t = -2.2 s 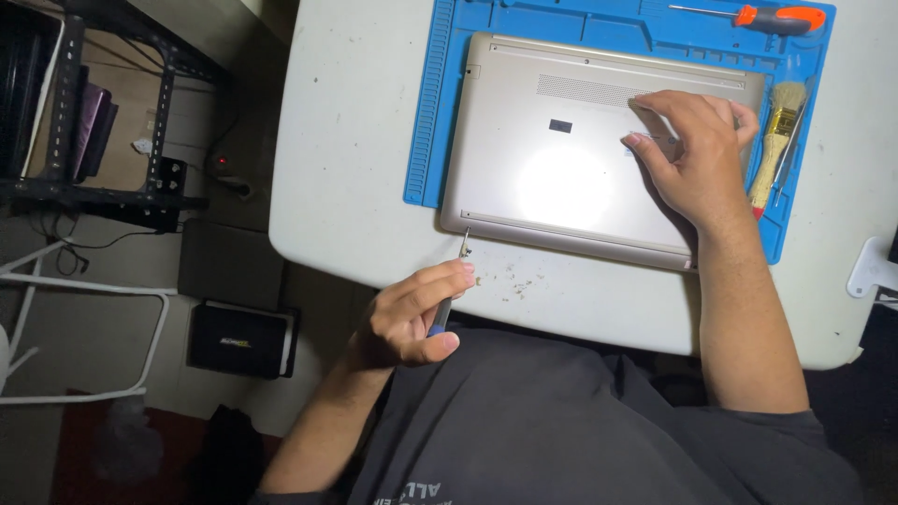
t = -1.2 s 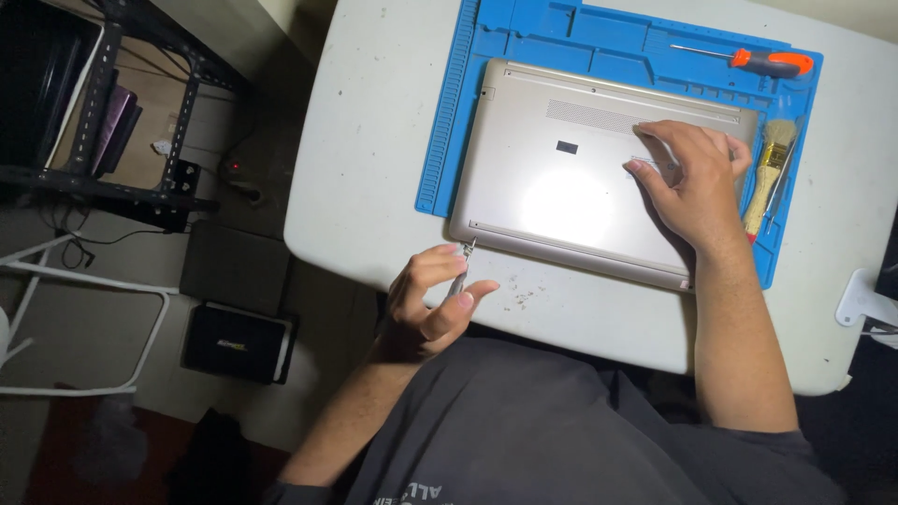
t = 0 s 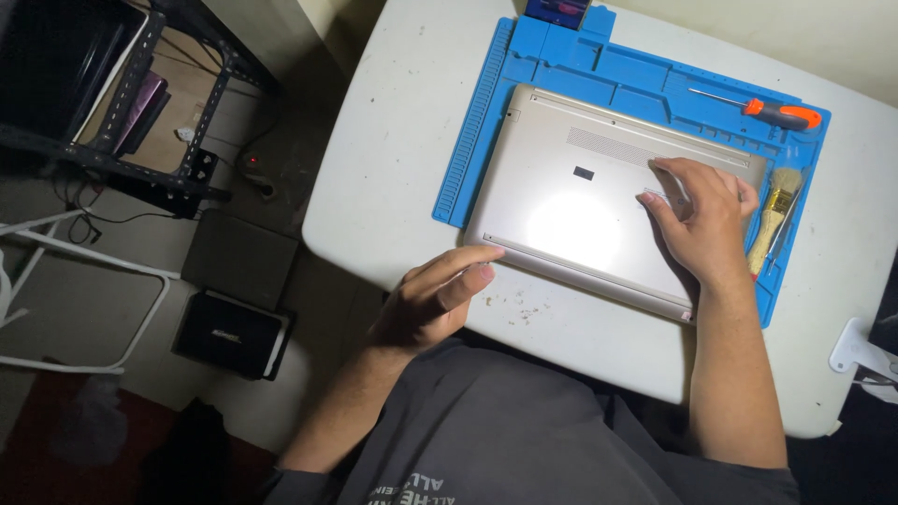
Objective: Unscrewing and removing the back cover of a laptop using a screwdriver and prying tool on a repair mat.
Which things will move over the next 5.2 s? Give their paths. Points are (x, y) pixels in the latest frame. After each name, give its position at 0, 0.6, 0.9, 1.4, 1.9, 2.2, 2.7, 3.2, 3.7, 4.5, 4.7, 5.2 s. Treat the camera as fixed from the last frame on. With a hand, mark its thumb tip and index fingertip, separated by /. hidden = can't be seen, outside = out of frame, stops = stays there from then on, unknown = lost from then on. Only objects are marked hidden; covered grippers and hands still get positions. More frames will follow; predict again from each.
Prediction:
black precision screwdriver with blue cap: hidden (474, 267) (438, 255) (440, 228) (463, 218) (493, 222) (603, 209) (825, 335) (817, 345) (780, 404) (773, 415) (777, 425)
bunch of tiny screws: hidden hidden (474, 250) (500, 244) (519, 232) (547, 240) (637, 238) hidden hidden hidden hidden hidden
left hand: (466, 268)/(485, 272) (469, 269)/(474, 276) (465, 258)/(441, 248) (452, 226)/(372, 188) (477, 218)/(403, 177) (511, 225)/(447, 180) (608, 229)/(587, 155) (749, 320)/outside (741, 327)/outside (752, 334)/(892, 394) (754, 361)/(865, 425) (786, 408)/(785, 415)
right hand: (642, 196)/(654, 168) (641, 194)/(654, 168) (644, 195)/(654, 174) (535, 271)/(537, 266) (553, 255)/(551, 250) (563, 244)/(563, 240) (625, 249)/(620, 237) (720, 327)/(725, 328) (721, 324)/(720, 327) (739, 331)/(728, 330) (741, 349)/(727, 347) (737, 430)/(771, 436)

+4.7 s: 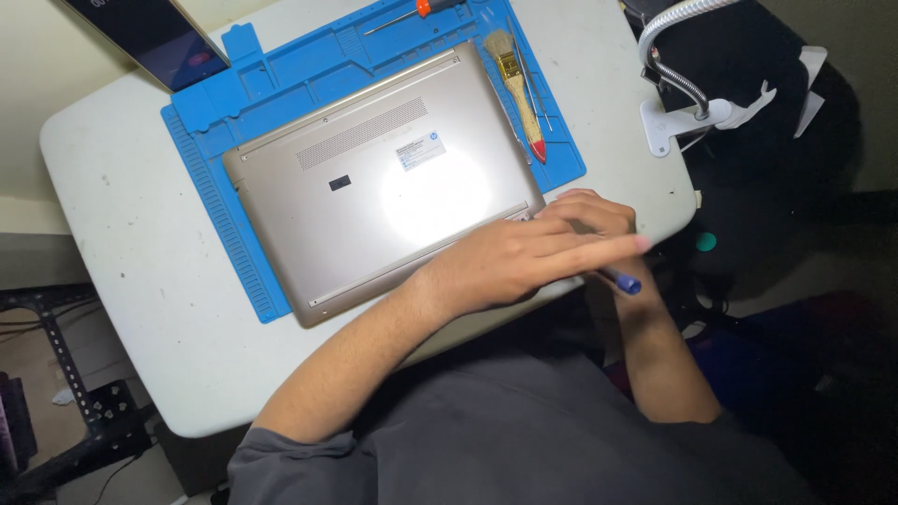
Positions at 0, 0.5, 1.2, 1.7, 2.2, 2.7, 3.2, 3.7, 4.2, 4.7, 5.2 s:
black precision screwdriver with blue cap: (596, 267) (596, 279) (587, 291) (593, 289) (592, 281) (587, 287) (590, 286) (586, 289) (430, 252) (435, 247) (437, 248)
left hand: (552, 235)/(629, 242) (580, 269)/(594, 268) (588, 299)/(600, 277) (595, 278)/(587, 277) (586, 278)/(601, 276) (584, 275)/(606, 269) (579, 275)/(601, 268) (577, 283)/(594, 273) (461, 246)/(443, 245) stops
right hand: (545, 226)/(542, 228) (580, 303)/(606, 286) (576, 339)/(640, 317) (638, 353)/(711, 300) (593, 320)/(672, 308) (610, 336)/(672, 320) (604, 334)/(659, 322) (603, 344)/(666, 325) (549, 241)/(557, 221) (519, 220)/(518, 217) (522, 224)/(520, 219)

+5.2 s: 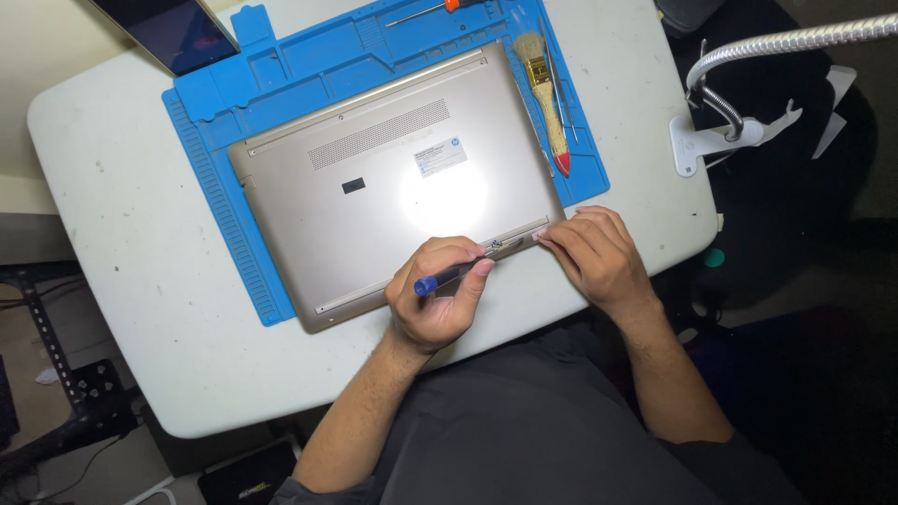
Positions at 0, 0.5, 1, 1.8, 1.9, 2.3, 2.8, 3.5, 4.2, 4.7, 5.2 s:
black precision screwdriver with blue cap: (462, 267) (444, 268) (328, 248) (140, 255) (130, 243) (124, 236) (46, 271) outside (104, 258) (170, 208) (170, 208)
bunch of tiny screws: (495, 244) (488, 245) (422, 231) (354, 202) (346, 198) (315, 185) (288, 172) (281, 123) (274, 76) stops
left hand: (485, 259)/(472, 261) (474, 260)/(460, 262) (355, 232)/(351, 229) (279, 216)/(280, 212) (268, 201)/(268, 200) (248, 202)/(248, 204) (198, 220)/(193, 223) (104, 212)/(93, 208) (218, 250)/(231, 224) (230, 251)/(244, 209) (400, 313)/(350, 239)
right hand: (542, 238)/(542, 233) (543, 235)/(546, 231) (503, 235)/(518, 234) (339, 214)/(326, 206) (328, 202)/(314, 193) (310, 182)/(301, 175) (280, 174)/(276, 173) (275, 77)/(263, 78) (396, 147)/(393, 136) (473, 206)/(469, 159) (494, 268)/(533, 153)

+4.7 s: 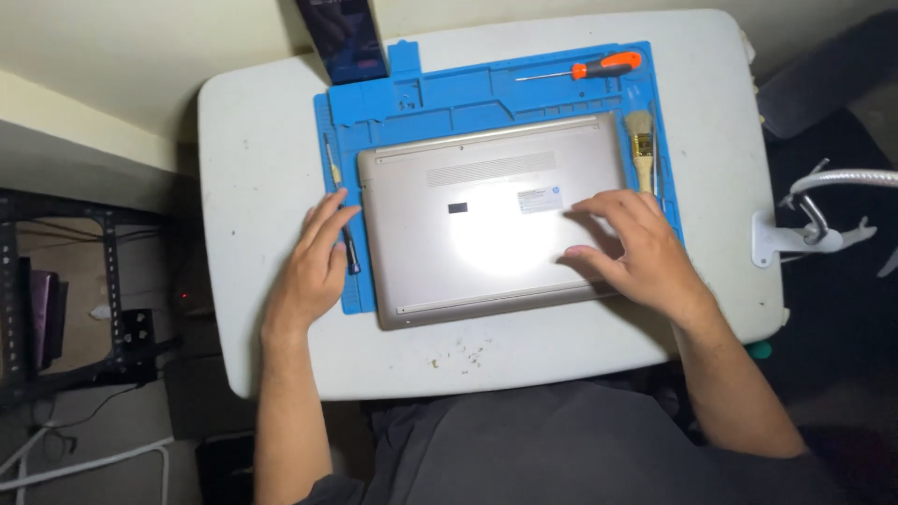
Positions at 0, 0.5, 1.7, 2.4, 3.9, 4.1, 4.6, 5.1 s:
silver laptop back cover: (497, 219) (497, 219) (498, 213) (512, 198) (536, 167) stops
laptop: (497, 222) (497, 222) (498, 216) (511, 211) (525, 213) stops
left hand: (338, 241)/(360, 208) (470, 330)/(446, 254) (469, 319)/(423, 268) (463, 290)/(411, 234) (443, 224)/(392, 190) (442, 226)/(393, 192) (445, 221)/(412, 197) (485, 217)/(428, 212)
right hand: (565, 249)/(571, 208) (567, 308)/(626, 214) (578, 289)/(657, 230) (586, 287)/(648, 224) (689, 189)/(731, 166) (696, 190)/(743, 170) (696, 198)/(747, 181) (705, 198)/(752, 181)

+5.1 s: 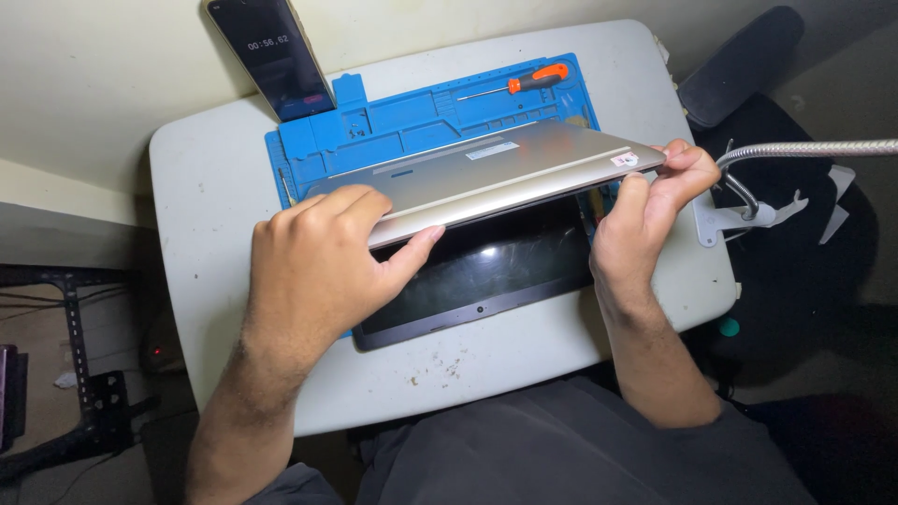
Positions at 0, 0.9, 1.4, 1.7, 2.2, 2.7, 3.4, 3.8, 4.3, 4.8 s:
silver laptop back cover: (485, 180) (477, 189) (471, 188) (470, 190) (471, 189) (473, 188) (466, 180) (455, 186) (449, 193) (445, 194)
laptop: (480, 227) (466, 225) (461, 225) (457, 227) (460, 227) (467, 226) (463, 239) (458, 244) (449, 246) (445, 248)
left hand: (433, 229)/(379, 231) (572, 173)/(559, 206) (562, 195)/(558, 170) (559, 194)/(560, 163) (562, 195)/(559, 164) (486, 212)/(517, 168) (351, 248)/(366, 222) (305, 262)/(318, 232) (296, 261)/(306, 245) (290, 269)/(315, 240)
right hand: (635, 190)/(670, 169) (625, 193)/(670, 179) (619, 183)/(664, 173) (620, 181)/(661, 170) (631, 180)/(661, 171) (641, 182)/(638, 179) (510, 247)/(521, 212) (381, 289)/(389, 247) (406, 253)/(348, 266) (395, 260)/(348, 267)

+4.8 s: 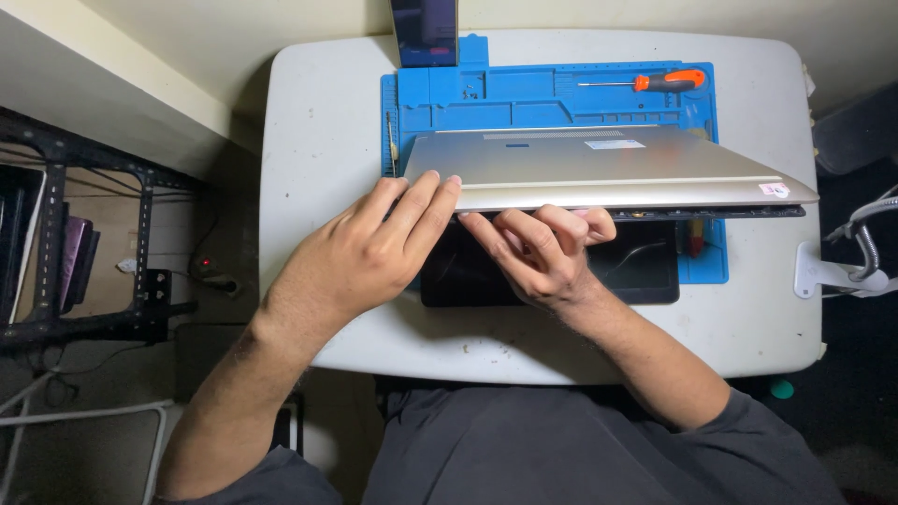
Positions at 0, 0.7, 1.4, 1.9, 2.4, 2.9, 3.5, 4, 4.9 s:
silver laptop back cover: (593, 166) (577, 162) (589, 155) (592, 154) (591, 146) (594, 139) (607, 69) outside (650, 12)
left hand: (420, 203)/(451, 180) (403, 181)/(422, 154) (405, 166)/(425, 152) (406, 164)/(426, 150) (402, 146)/(433, 133) (423, 126)/(427, 126) (415, 77)/(406, 88) outside outside
right hand: (516, 220)/(466, 216) (507, 211)/(472, 201) (501, 220)/(462, 216) (497, 224)/(462, 218) (496, 232)/(467, 219) (567, 232)/(555, 211) (569, 291)/(544, 266) (564, 296)/(538, 284) (556, 299)/(530, 288)

